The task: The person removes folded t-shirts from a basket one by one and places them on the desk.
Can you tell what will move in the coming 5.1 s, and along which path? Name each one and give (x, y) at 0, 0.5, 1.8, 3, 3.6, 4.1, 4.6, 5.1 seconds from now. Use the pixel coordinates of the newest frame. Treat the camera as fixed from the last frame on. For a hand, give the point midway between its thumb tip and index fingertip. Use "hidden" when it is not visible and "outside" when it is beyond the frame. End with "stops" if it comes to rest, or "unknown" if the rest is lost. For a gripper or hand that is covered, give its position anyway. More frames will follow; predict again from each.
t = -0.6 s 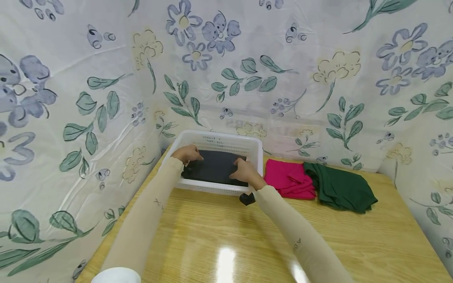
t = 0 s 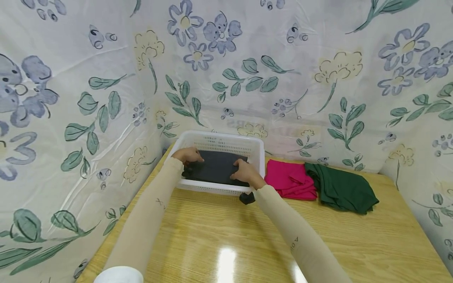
folded dark gray t-shirt: (217, 168) (216, 168) (219, 162) (237, 158) (250, 161) (263, 165) (276, 171) (291, 180)
left hand: (191, 159) (192, 162) (195, 152) (209, 148) (221, 150) (233, 155) (244, 160) (257, 168)
right hand: (221, 170) (218, 168) (222, 158) (242, 155) (256, 158) (269, 163) (283, 169) (298, 179)

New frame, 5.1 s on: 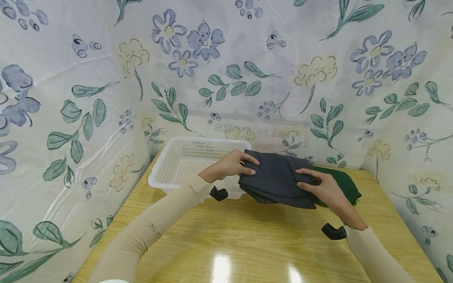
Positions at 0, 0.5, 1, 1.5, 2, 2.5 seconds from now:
folded dark gray t-shirt: (277, 178) (291, 188) (299, 198) (305, 207) (305, 212) (305, 216)
left hand: (245, 168) (257, 178) (266, 187) (271, 198) (271, 204) (268, 208)
right hand: (284, 177) (297, 187) (305, 196) (309, 206) (310, 211) (310, 214)

